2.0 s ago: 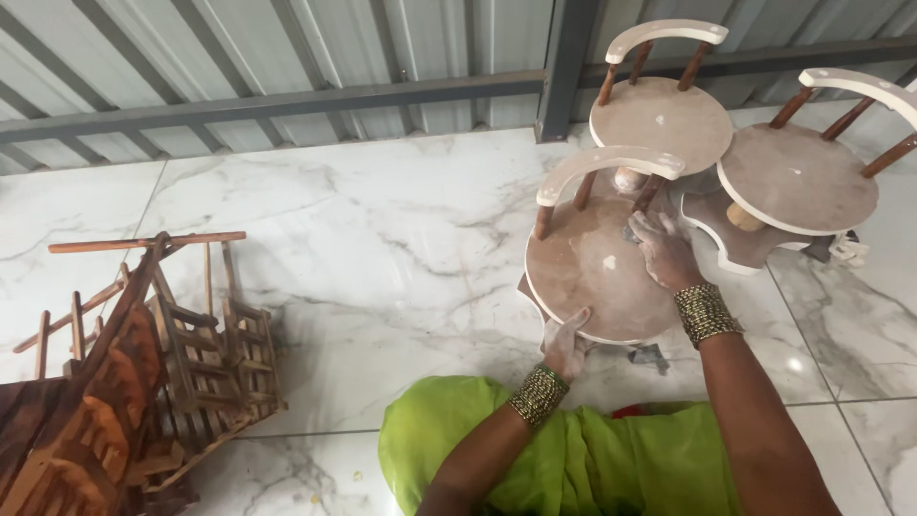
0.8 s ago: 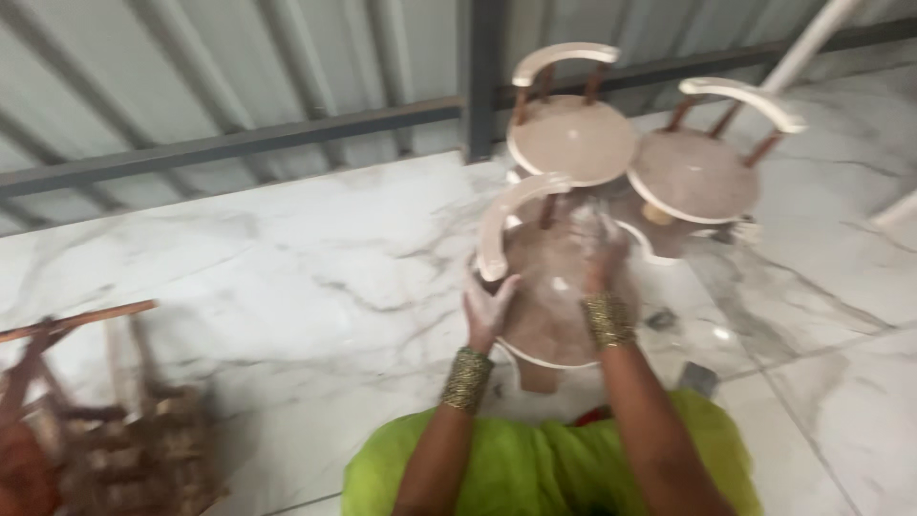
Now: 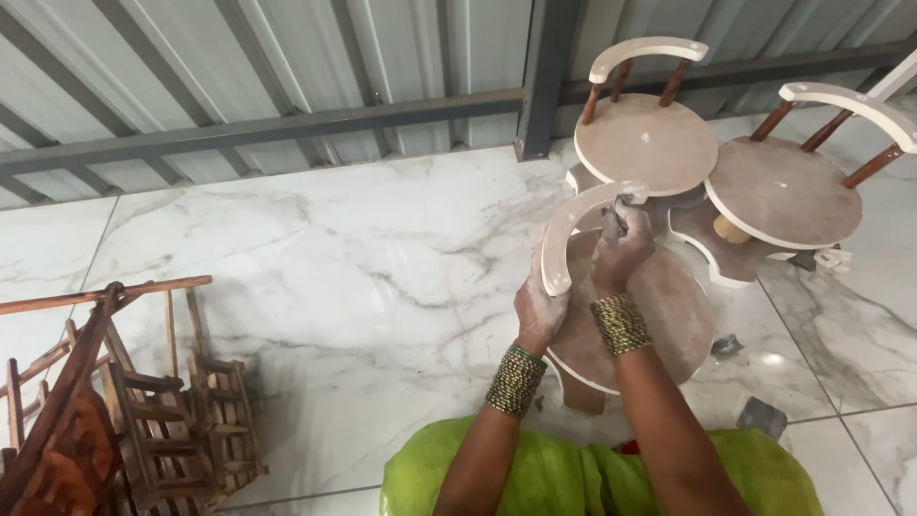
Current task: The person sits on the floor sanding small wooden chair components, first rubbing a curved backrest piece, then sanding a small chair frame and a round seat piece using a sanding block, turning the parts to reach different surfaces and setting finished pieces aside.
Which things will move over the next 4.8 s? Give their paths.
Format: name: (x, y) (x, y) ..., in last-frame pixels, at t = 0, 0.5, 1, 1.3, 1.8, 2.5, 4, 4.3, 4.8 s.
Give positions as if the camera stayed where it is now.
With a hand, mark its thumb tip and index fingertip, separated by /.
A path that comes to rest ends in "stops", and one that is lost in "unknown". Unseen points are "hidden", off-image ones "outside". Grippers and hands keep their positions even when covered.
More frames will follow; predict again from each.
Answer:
small wooden chair with round seat and curved white backrest: (625, 301) (624, 313) (641, 318) (648, 318) (629, 319) (628, 313) (601, 325) (606, 324) (587, 326)
small grey piece of sandpaper: (618, 218) (609, 279) (650, 298) (648, 299) (638, 295) (652, 275) (574, 266) (604, 244) (628, 256)
left hand: (570, 276)/(540, 239) (574, 287)/(544, 244) (580, 294)/(555, 252) (585, 295)/(552, 244) (571, 296)/(542, 249) (571, 291)/(542, 242) (549, 293)/(533, 254) (557, 296)/(537, 258) (554, 298)/(522, 252)
right hand: (613, 211)/(618, 204) (583, 288)/(578, 279) (679, 293)/(682, 276) (663, 312)/(634, 296) (645, 306)/(629, 293) (645, 275)/(641, 257) (561, 264)/(570, 269) (585, 241)/(594, 249) (629, 246)/(634, 229)

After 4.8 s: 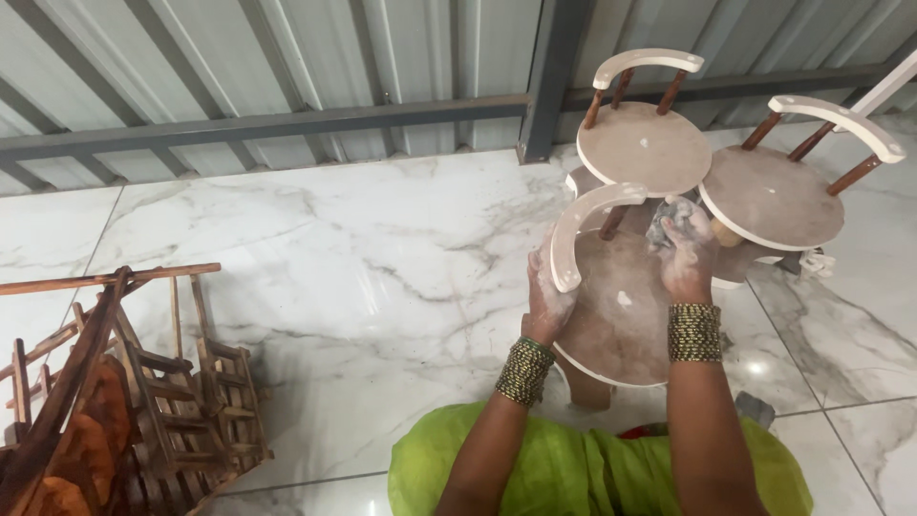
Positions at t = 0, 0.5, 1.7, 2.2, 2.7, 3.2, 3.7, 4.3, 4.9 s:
small wooden chair with round seat and curved white backrest: (623, 300) (640, 298) (661, 292) (643, 288) (645, 291) (657, 283) (665, 280) (635, 280) (651, 286)
small grey piece of sandpaper: (665, 229) (651, 227) (637, 231) (645, 200) (622, 236) (628, 259) (682, 203) (613, 207) (621, 257)
left hand: (587, 273)/(555, 225) (590, 272)/(570, 231) (606, 265)/(585, 222) (604, 260)/(572, 217) (595, 261)/(573, 221) (611, 267)/(580, 224) (608, 259)/(587, 212) (586, 260)/(565, 219) (599, 259)/(578, 218)
right hand: (666, 219)/(671, 202) (666, 230)/(660, 216) (630, 221)/(630, 215) (639, 190)/(645, 195) (604, 235)/(608, 237) (611, 259)/(610, 254) (691, 187)/(691, 185) (602, 215)/(594, 218) (616, 247)/(612, 238)

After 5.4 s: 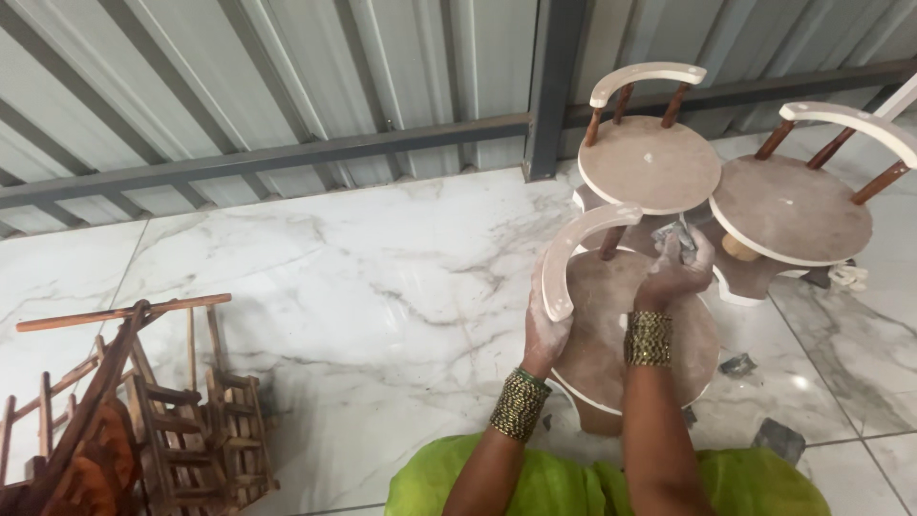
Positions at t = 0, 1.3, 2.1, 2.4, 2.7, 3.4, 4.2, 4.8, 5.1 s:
small wooden chair with round seat and curved white backrest: (625, 322) (630, 318) (664, 307) (679, 313) (692, 310) (675, 300) (665, 293) (652, 300) (650, 312)
small grey piece of sandpaper: (676, 239) (614, 265) (672, 197) (640, 211) (642, 201) (636, 193) (640, 176) (590, 214) (647, 260)
left hand: (569, 300)/(543, 258) (574, 307)/(540, 261) (600, 265)/(575, 218) (601, 254)/(593, 212) (615, 260)/(604, 211) (603, 254)/(590, 208) (595, 251)/(584, 207) (584, 247)/(575, 221) (587, 260)/(571, 211)
right hand: (670, 226)/(677, 222) (592, 259)/(592, 251) (669, 177)/(666, 177) (634, 201)/(634, 174) (640, 191)/(636, 195) (611, 190)/(603, 189) (619, 177)/(620, 186) (586, 179)/(584, 182) (673, 212)/(657, 229)

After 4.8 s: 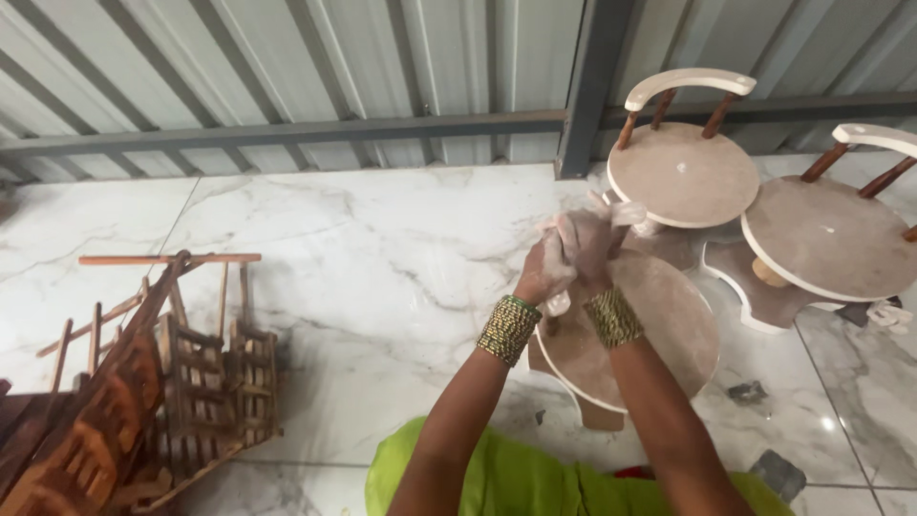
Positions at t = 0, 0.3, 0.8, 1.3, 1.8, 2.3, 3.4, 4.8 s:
small wooden chair with round seat and curved white backrest: (625, 322) (616, 333) (625, 351) (643, 358) (676, 357) (664, 345) (654, 377) (656, 384)
small grey piece of sandpaper: (570, 234) (620, 284) (586, 354) (619, 365) (626, 295) (614, 304) (695, 407) (713, 404)
left hand: (567, 263)/(563, 236) (564, 276)/(557, 228) (578, 281)/(566, 239) (588, 260)/(591, 241) (615, 249)/(628, 233) (595, 248)/(605, 232) (560, 339)/(569, 309) (612, 429)/(590, 416)
right hand: (569, 200)/(569, 202) (650, 241)/(634, 256) (604, 372)/(596, 345) (630, 365)/(620, 358) (620, 288)/(625, 281) (613, 288)/(611, 284) (694, 391)/(686, 377) (700, 394)/(693, 381)

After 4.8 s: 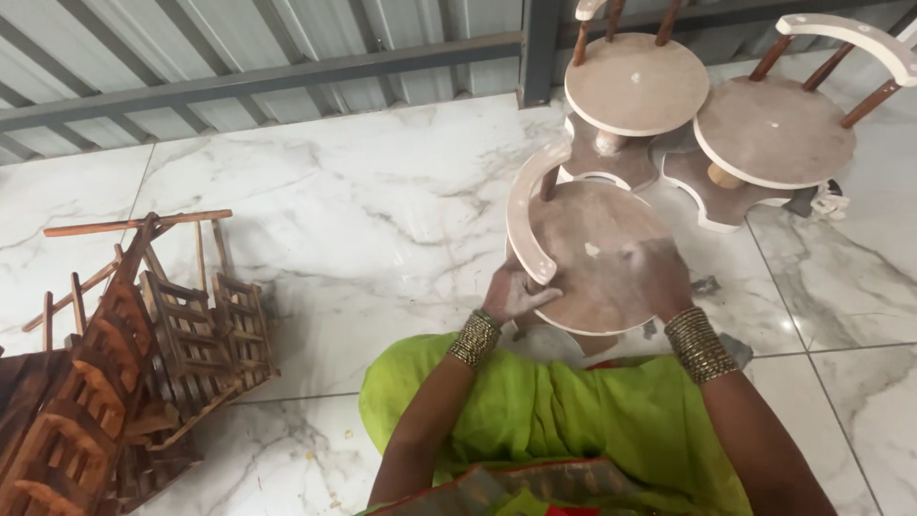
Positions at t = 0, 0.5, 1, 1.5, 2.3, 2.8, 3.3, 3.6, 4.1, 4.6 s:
small wooden chair with round seat and curved white backrest: (592, 251) (608, 205) (525, 195) (476, 212) (489, 227) (490, 213) (499, 208) (500, 215) (503, 195) (502, 198)
small grey piece of sandpaper: (639, 261) (756, 219) (518, 162) (442, 197) (452, 202) (486, 145) (494, 137) (483, 172) (500, 129) (503, 156)
left hand: (556, 294)/(540, 289) (590, 190)/(576, 205) (462, 179)/(472, 186) (428, 205)/(451, 188) (429, 229)/(429, 226) (435, 232)/(435, 237) (447, 226)/(454, 226) (445, 234)/(447, 231) (462, 212)/(464, 208) (460, 214)/(463, 211)
right hand: (628, 254)/(623, 245) (755, 198)/(744, 216) (508, 176)/(504, 170) (423, 209)/(422, 204) (432, 204)/(431, 203) (470, 133)/(460, 143) (474, 140)/(467, 135) (468, 177)/(457, 170) (485, 135)/(465, 128) (491, 169)/(482, 164)

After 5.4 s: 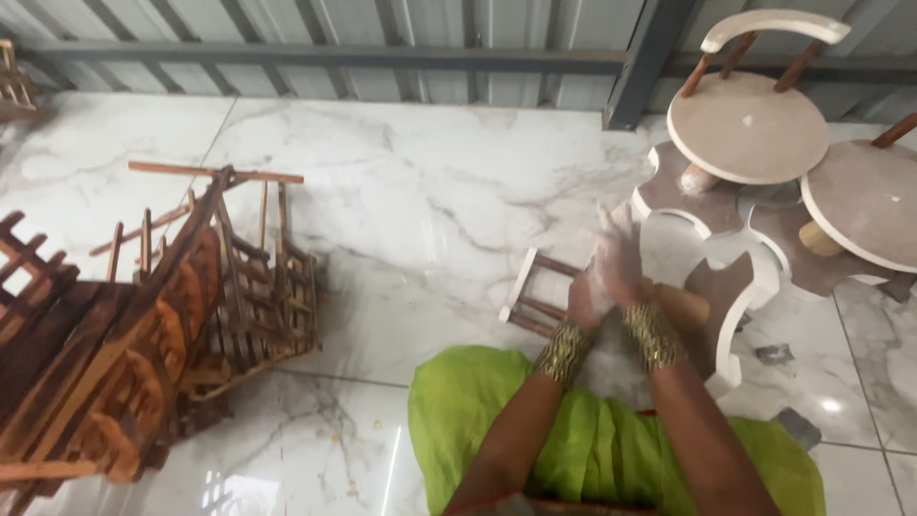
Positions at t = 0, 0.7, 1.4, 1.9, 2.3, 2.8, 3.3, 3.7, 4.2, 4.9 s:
small wooden chair with round seat and curved white backrest: (619, 291) (617, 280) (628, 272) (629, 252) (633, 223) (624, 249) (617, 250) (619, 226) (639, 245) (636, 249)
small grey piece of sandpaper: (610, 241) (617, 218) (626, 228) (634, 188) (627, 173) (635, 214) (620, 201) (640, 177) (638, 210) (646, 211)
left hand: (623, 269)/(612, 249) (616, 271)/(608, 238) (631, 258)/(619, 232) (614, 290)/(611, 242) (631, 276)/(606, 231) (644, 273)/(623, 232) (631, 278)/(607, 231) (609, 268)/(603, 228) (646, 260)/(626, 220) (644, 268)/(627, 228)
right hand: (593, 238)/(577, 226) (595, 214)/(583, 214) (606, 189)/(604, 162) (607, 163)/(605, 170) (619, 172)/(610, 180) (625, 203)/(627, 173) (607, 198)/(603, 162) (624, 179)/(613, 149) (633, 198)/(619, 173) (640, 203)/(625, 185)

